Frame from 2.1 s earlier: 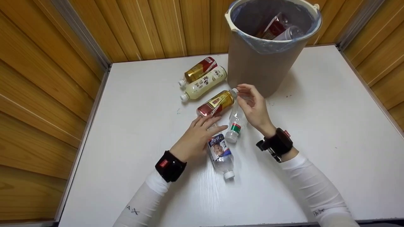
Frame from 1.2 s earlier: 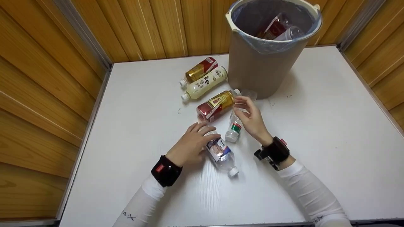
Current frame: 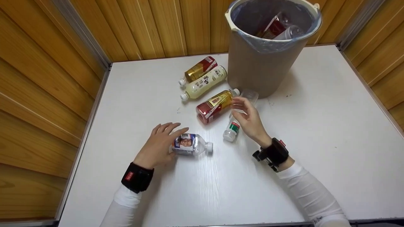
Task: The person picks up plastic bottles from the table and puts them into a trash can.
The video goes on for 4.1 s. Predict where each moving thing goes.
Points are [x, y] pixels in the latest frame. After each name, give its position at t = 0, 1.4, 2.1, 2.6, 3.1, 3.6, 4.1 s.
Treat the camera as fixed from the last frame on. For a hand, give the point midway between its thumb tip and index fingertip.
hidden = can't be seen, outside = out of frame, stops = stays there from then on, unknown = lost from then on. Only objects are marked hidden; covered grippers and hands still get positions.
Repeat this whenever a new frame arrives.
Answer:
clear water bottle with blue label: [185, 144] [190, 134] [201, 104] [214, 106] [219, 108] [221, 109] [226, 90]
left hand: [185, 144] [187, 138] [200, 110] [213, 111] [214, 114] [210, 119] [205, 122]
right hand: [236, 108] [234, 110] [230, 108] [228, 104] [227, 106] [229, 106] [237, 87]

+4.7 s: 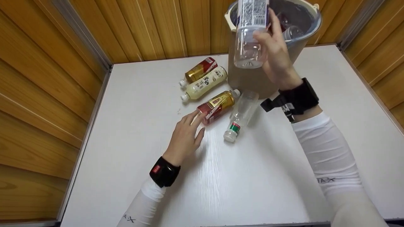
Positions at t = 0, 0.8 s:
clear water bottle with blue label: [252, 22] [261, 13]
right hand: [266, 23] outside

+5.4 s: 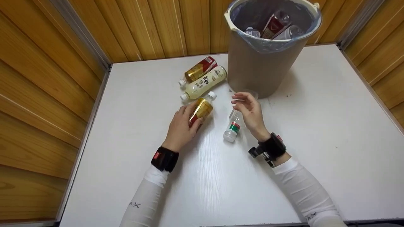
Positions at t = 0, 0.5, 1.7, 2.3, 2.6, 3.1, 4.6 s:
red and gold label tea bottle: [199, 112] [207, 104] [222, 103] [224, 106] [226, 106] [226, 101] [277, 9]
left hand: [203, 111] [206, 101] [218, 103] [216, 107] [215, 109] [205, 109] [207, 112]
right hand: [239, 101] [234, 101] [233, 98] [231, 102] [233, 101] [232, 95] outside

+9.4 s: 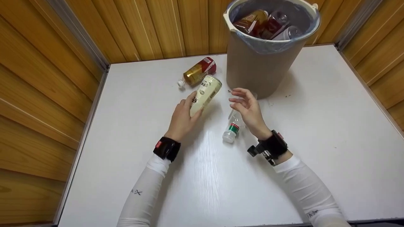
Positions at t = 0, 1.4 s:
pale yellow drink bottle: [203, 98] [223, 107]
left hand: [203, 102] [215, 106]
right hand: [236, 99] [228, 101]

